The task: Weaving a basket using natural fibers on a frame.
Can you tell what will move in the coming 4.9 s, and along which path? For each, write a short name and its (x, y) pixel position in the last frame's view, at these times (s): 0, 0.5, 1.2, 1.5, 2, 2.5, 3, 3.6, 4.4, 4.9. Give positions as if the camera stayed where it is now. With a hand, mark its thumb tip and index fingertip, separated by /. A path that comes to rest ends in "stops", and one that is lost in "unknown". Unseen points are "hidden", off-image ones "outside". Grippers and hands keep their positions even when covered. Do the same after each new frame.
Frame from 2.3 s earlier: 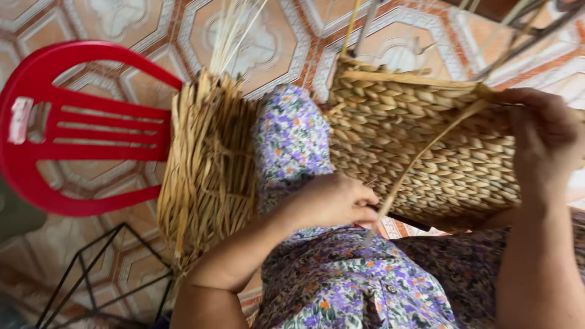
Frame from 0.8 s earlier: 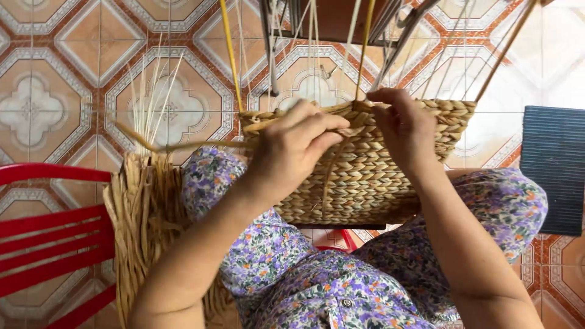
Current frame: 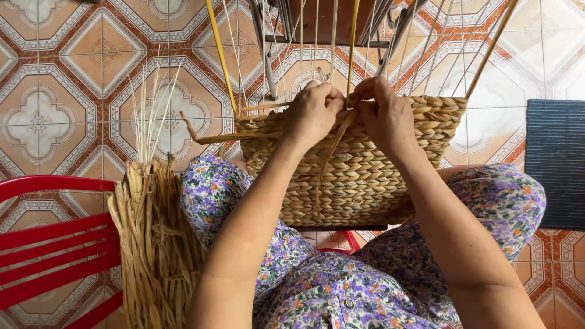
woven fiber basket on a yellow wire frame: (349, 155) (347, 156) (328, 163) (325, 158) (335, 154) (337, 156) (335, 156) (336, 156) (334, 158) (340, 155)
long tan fiber strand: (242, 136) (252, 148) (219, 159) (219, 155) (222, 154) (231, 153) (228, 126) (244, 66) (260, 21) (218, 179)
thin pale reed strip: hidden hidden hidden hidden hidden hidden hidden hidden (297, 97) (249, 122)
left hand: (340, 101)/(337, 103) (320, 141)/(333, 107) (315, 107)/(314, 110) (331, 81)/(330, 78) (288, 105)/(284, 104) (325, 137)/(314, 114) (309, 111)/(307, 97) (309, 125)/(307, 121) (282, 74)/(296, 81) (265, 134)/(247, 92)
right hand: (362, 101)/(363, 90) (366, 104)/(362, 84) (330, 109)/(332, 102) (345, 98)/(345, 97) (333, 103)/(333, 97) (327, 102)/(334, 95) (324, 106)/(319, 97) (326, 105)/(329, 101) (328, 98)/(327, 96) (313, 105)/(315, 103)

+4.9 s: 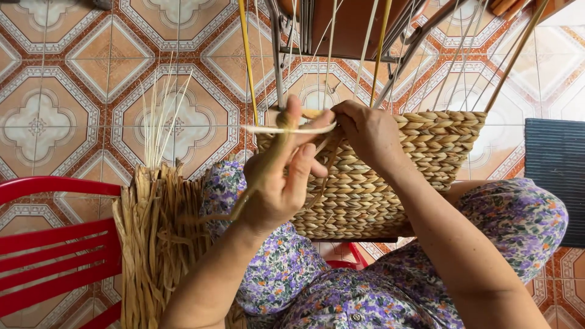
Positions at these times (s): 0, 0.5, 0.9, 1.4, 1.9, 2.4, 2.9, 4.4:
woven fiber basket on a yellow wire frame: (366, 166) (367, 169) (367, 173) (379, 171) stops
long tan fiber strand: (251, 187) (205, 126) (219, 109) (226, 127) stops
thin pale reed strip: (288, 131) (276, 137) (310, 125) (377, 51) (398, 46) (424, 37) (427, 41) (424, 59)
left hand: (303, 143)/(289, 101) (244, 124)/(206, 71) (304, 137)/(290, 111) (326, 111)/(331, 103) (378, 68)/(372, 65) (417, 52)/(411, 35) (413, 55)/(422, 34) (421, 65)/(417, 43)
right hand: (336, 115)/(337, 112) (335, 119)/(336, 116) (337, 125)/(338, 113) (389, 24)/(394, 17) outside (458, 19)/(444, 19) (453, 30)/(447, 30) (448, 48)/(436, 51)

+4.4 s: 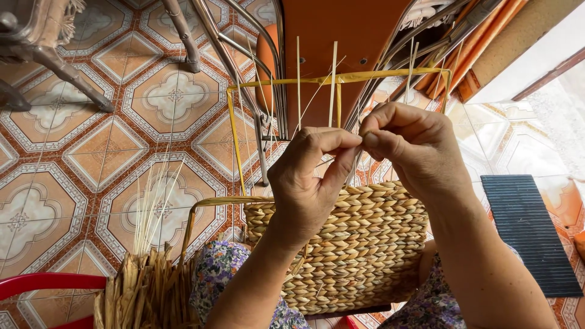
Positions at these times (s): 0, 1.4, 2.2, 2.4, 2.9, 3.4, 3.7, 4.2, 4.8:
thin pale reed strip: (359, 143) (337, 137) (291, 133) (291, 137) (258, 151) (303, 158) (299, 151) (292, 137) (294, 132)
left hand: (358, 148)/(350, 136) (338, 137)/(326, 135) (247, 98)/(247, 98) (238, 99)/(236, 99) (189, 97)/(189, 101) (327, 172)/(324, 169) (322, 180)/(320, 179) (320, 179)/(318, 177) (319, 171)/(316, 170)
right hand: (374, 135)/(369, 135) (357, 119)/(353, 124) (399, 83)/(395, 86) (405, 88)/(400, 90) (465, 95)/(458, 100) (469, 125)/(466, 120) (466, 150)/(465, 149) (415, 176)/(408, 170) (413, 195)/(411, 184)

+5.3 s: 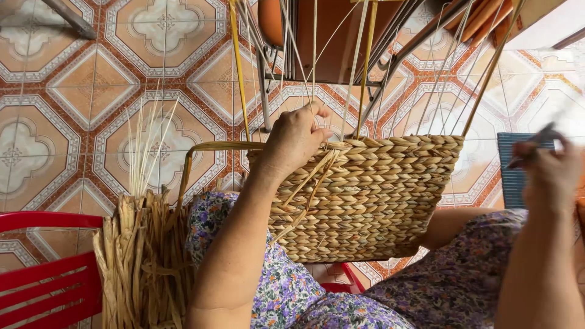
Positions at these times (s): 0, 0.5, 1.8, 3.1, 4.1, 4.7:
woven fiber basket on a yellow wire frame: (352, 185) (352, 185) (352, 185) (362, 182) (366, 187) (366, 187)
thin pale reed strip: (303, 78) (297, 85) (297, 75) (264, 36) (384, 30) (408, 51)
black-handled scissors: (537, 144) (383, 165) (378, 167) (472, 134) hidden hidden
left hand: (331, 132)/(324, 120) (327, 120)/(325, 123) (326, 106)/(327, 110) (294, 79)/(291, 88) (365, 96)/(353, 79) (362, 88)/(364, 79)
right hand: (529, 145)/(538, 139) (400, 198)/(400, 152) (397, 192)/(391, 152) (476, 140)/(472, 132) (417, 161)/(412, 150) (419, 160)/(417, 149)

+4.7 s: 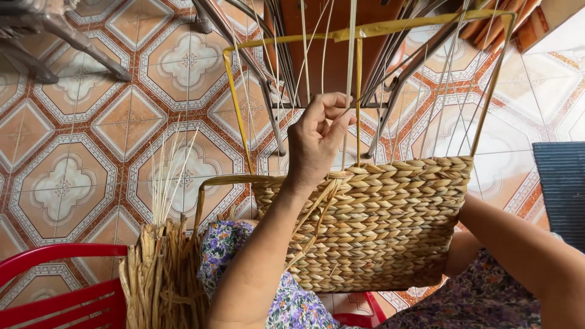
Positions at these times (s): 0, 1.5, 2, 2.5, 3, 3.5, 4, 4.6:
woven fiber basket on a yellow wire frame: (358, 212) (354, 200) (348, 209) (340, 221) (327, 239) (322, 238) (299, 248) (273, 255)
long tan fiber strand: (226, 179) (226, 179) (226, 179) (226, 179) (209, 174) (204, 178) (208, 194) (201, 226)
thin pale reed strip: (388, 75) (106, 128) (109, 256) hidden hidden hidden hidden hidden
left hand: (346, 113)/(348, 104) (132, 174)/(139, 155) (105, 295)/(106, 289) (105, 284)/(94, 280) (301, 183)/(298, 170) (276, 189)/(272, 188) (294, 155)/(294, 141) (300, 185)/(303, 181)
right hand: (426, 172)/(423, 160) (478, 84)/(468, 87) unknown

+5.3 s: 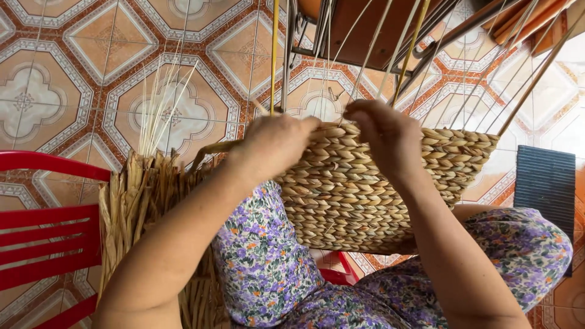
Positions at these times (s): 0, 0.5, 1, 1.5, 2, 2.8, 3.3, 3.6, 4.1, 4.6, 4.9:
long tan fiber strand: (224, 146) (335, 26) (272, 79) (286, 125) (245, 125) (241, 119) (291, 142) (270, 146) stops
left hand: (300, 137)/(315, 124) (326, 100)/(329, 103) (342, 131)/(328, 68) (279, 124)/(271, 120) (322, 155)/(311, 123) (322, 109)/(323, 109) (294, 121)/(289, 118) (240, 115)/(240, 102) (116, 211)/(113, 207) (149, 186)/(143, 190) (126, 171)/(116, 162)
right hand: (361, 111)/(358, 106) (339, 119)/(342, 115) (332, 126)/(329, 119) (331, 109)/(334, 109) (328, 119)/(322, 107) (328, 116)/(328, 110) (321, 124)/(318, 118) (353, 120)/(351, 102) (327, 195)/(335, 167) (331, 189)/(339, 162) (332, 189)/(337, 164)

